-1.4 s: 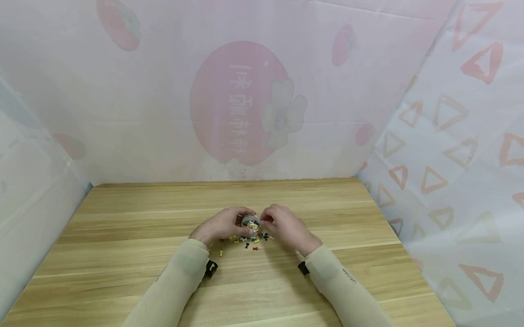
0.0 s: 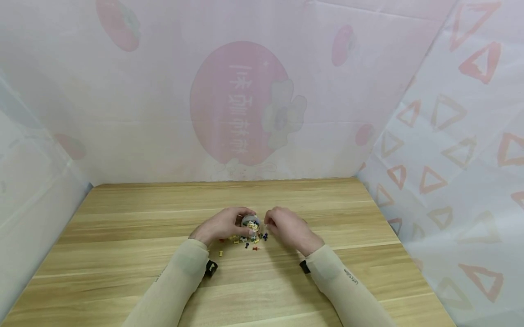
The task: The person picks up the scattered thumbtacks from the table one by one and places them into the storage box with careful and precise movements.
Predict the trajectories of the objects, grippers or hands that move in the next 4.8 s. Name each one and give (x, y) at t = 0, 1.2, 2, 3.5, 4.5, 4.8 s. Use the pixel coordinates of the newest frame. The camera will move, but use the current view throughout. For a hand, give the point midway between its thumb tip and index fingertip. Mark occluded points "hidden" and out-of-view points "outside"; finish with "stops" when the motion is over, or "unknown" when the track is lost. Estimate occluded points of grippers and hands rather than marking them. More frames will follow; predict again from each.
small round clear storage box: (252, 226) (252, 226) (252, 227) (262, 223) stops
left hand: (248, 222) (249, 223) (231, 206) (208, 218) (210, 225) (211, 223)
right hand: (260, 225) (253, 220) (245, 223) (255, 219) stops

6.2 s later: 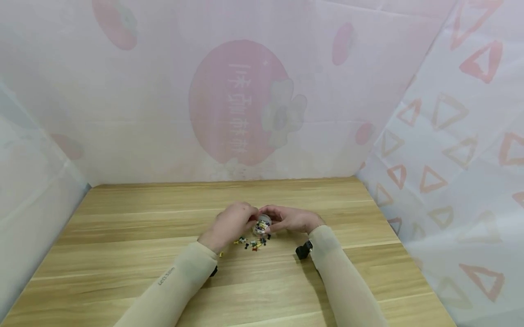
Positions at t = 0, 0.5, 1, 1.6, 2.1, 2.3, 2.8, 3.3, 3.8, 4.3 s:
green thumbtack: hidden hidden hidden (225, 223) (224, 224) (224, 225) (237, 220) hidden hidden hidden
left hand: (250, 223) (253, 222) (234, 212) (220, 222) (218, 225) (219, 224) (232, 220) (248, 217) (249, 215) (234, 221)

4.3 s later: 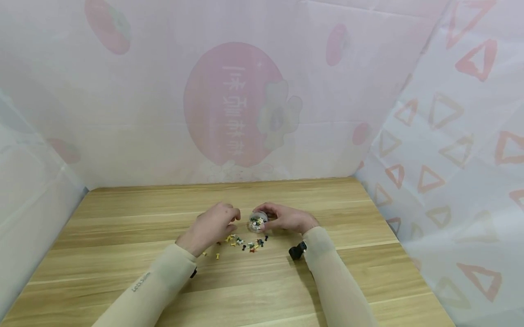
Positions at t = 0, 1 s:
left hand: (231, 223) (213, 241)

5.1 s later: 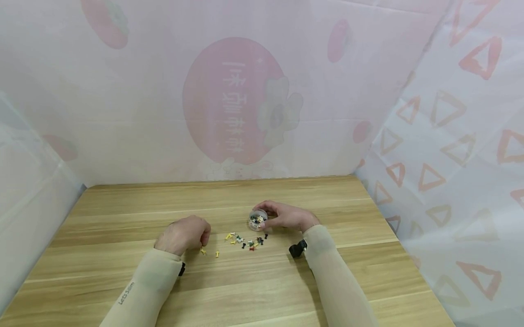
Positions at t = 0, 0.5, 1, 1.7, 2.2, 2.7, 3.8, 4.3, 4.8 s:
left hand: (190, 243) (202, 239) (218, 229) (236, 222) (246, 218) (250, 220) unknown

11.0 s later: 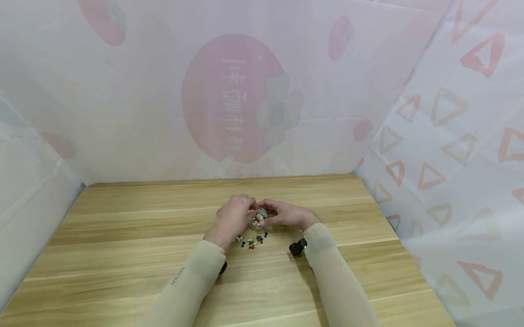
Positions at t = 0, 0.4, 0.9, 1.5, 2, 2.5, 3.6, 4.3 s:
left hand: (248, 214) (233, 222) (221, 231) (218, 235) (225, 231) (240, 220) (238, 221) (227, 232)

